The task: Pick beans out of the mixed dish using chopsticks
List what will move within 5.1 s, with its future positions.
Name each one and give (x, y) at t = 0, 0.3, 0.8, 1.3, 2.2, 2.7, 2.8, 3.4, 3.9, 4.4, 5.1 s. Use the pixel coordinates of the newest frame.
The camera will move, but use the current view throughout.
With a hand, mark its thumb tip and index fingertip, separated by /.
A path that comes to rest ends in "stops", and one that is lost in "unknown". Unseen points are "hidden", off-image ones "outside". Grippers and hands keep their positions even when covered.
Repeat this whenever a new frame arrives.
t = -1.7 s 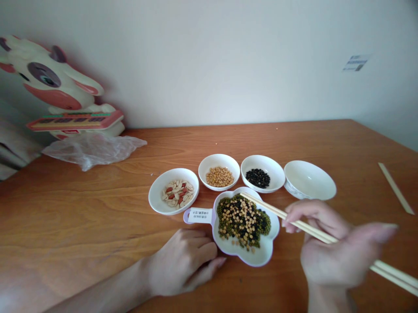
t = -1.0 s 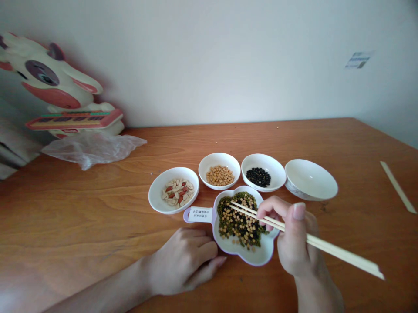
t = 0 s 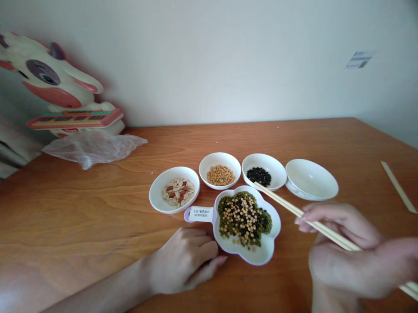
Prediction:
pair of wooden chopsticks: (336, 237) (327, 245) (326, 241) (337, 243) (322, 242) (319, 241) (317, 240) (318, 243) (310, 239) stops
right hand: outside/(306, 223) (347, 222)/(279, 232) (327, 214)/(276, 231) (403, 249)/(299, 225) (318, 213)/(273, 230) (309, 209)/(269, 228) (307, 209)/(269, 228) (311, 212)/(266, 228) (300, 205)/(262, 226) (305, 208)/(263, 226) (300, 205)/(263, 226)

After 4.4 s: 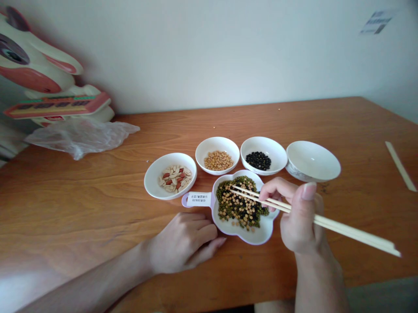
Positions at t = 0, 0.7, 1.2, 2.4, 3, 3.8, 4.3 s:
pair of wooden chopsticks: (313, 218) (313, 218) (342, 216) (307, 214) (312, 216) (332, 213) (305, 214)
black bean: hidden (234, 188) (268, 151) hidden hidden hidden hidden
right hand: (308, 187)/(262, 208) (303, 184)/(262, 207) outside/(320, 200) (299, 184)/(260, 208) (304, 184)/(261, 209) (414, 195)/(297, 201) (299, 184)/(258, 210)

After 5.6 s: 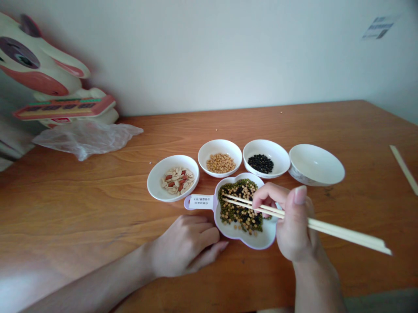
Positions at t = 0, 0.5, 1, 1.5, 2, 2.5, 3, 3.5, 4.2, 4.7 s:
pair of wooden chopsticks: (306, 222) (303, 219) (311, 222) (307, 222) (307, 221) (345, 213) (339, 220) (343, 224) (341, 228) (340, 230)
right hand: (297, 189)/(255, 214) (289, 187)/(257, 215) (303, 191)/(260, 216) (300, 190)/(256, 215) (298, 188)/(257, 215) outside/(330, 201) (375, 189)/(289, 208) (358, 195)/(290, 215) (326, 192)/(284, 220) (328, 194)/(284, 221)

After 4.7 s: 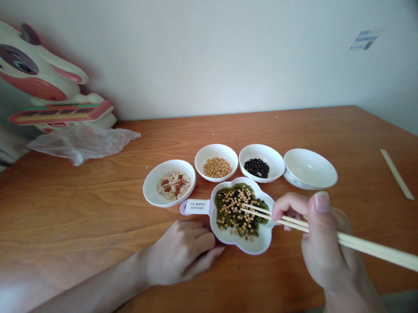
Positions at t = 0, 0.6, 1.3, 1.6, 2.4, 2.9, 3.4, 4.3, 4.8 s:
right hand: (318, 200)/(278, 226) (330, 199)/(279, 228) (317, 193)/(275, 225) (318, 193)/(274, 223) (311, 201)/(278, 233) (313, 195)/(276, 228) (409, 219)/(283, 211) (323, 204)/(274, 226) (313, 200)/(270, 225)

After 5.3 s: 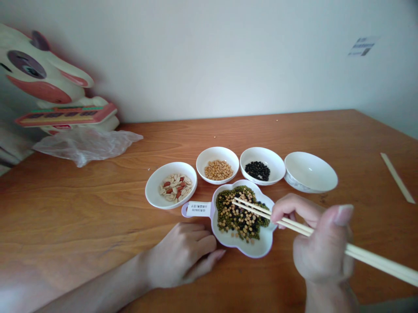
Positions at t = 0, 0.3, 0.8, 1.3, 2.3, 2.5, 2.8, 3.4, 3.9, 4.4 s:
pair of wooden chopsticks: (325, 240) (312, 228) (308, 230) (315, 230) (318, 227) (316, 227) (316, 226) (323, 230) stops
right hand: (345, 211)/(274, 229) (374, 217)/(268, 213) (320, 197)/(255, 207) (337, 202)/(264, 210) (315, 194)/(267, 215) (315, 195)/(266, 214) (310, 192)/(266, 217) (332, 201)/(274, 217) (327, 197)/(273, 215) (330, 198)/(273, 215)

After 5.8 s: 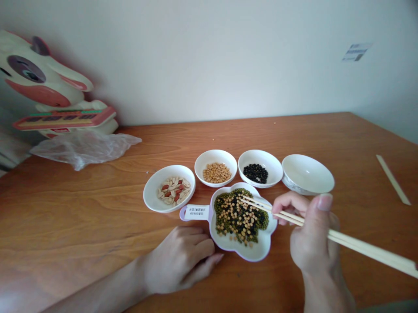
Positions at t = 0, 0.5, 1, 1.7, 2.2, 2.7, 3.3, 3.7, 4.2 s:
pair of wooden chopsticks: (328, 233) (329, 235) (327, 235) (323, 233) (321, 233) (317, 232) stops
left hand: (218, 255)/(212, 263) (217, 256)/(212, 264) (215, 257)/(207, 259) (213, 246)/(214, 212) (205, 235)/(216, 209) (194, 233)/(217, 219) (202, 241)/(215, 230) (208, 244)/(217, 231) (207, 241)/(216, 231)
right hand: (327, 201)/(274, 219) (326, 202)/(276, 220) (325, 203)/(274, 221) (322, 204)/(273, 222) (318, 202)/(271, 221) (313, 201)/(270, 222) (310, 200)/(270, 221) stops

